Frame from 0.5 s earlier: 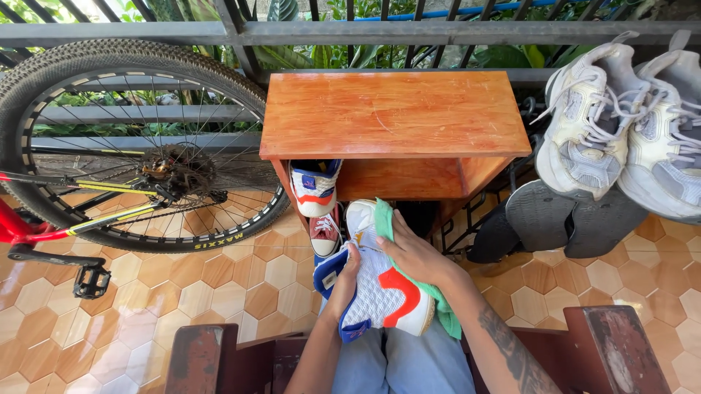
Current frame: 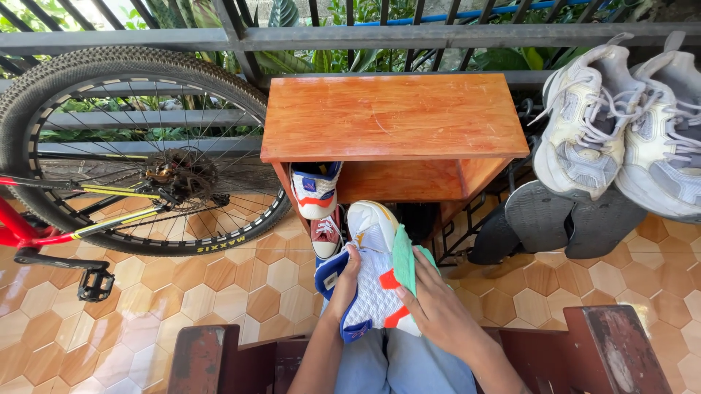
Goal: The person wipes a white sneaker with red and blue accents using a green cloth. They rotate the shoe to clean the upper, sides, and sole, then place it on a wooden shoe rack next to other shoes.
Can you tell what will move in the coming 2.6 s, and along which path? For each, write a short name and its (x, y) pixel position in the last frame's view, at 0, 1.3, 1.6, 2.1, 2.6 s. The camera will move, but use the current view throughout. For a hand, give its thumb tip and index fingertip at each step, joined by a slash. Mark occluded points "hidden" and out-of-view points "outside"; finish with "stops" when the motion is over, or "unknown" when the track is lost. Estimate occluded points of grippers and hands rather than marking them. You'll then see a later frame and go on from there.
white sneaker with red and blue accents: (373, 276) (378, 261) (377, 255) (367, 244) (374, 240)
green cloth: (407, 263) (429, 272) (418, 253) (415, 249) (413, 236)
left hand: (350, 244)/(375, 240) (386, 306)/(375, 263) (387, 289)/(377, 257) (387, 281)/(382, 239) (388, 261)/(388, 232)
right hand: (397, 287)/(400, 250) (415, 253)/(403, 252) (415, 267)/(407, 239) (387, 295)/(377, 257) (421, 258)/(412, 233)

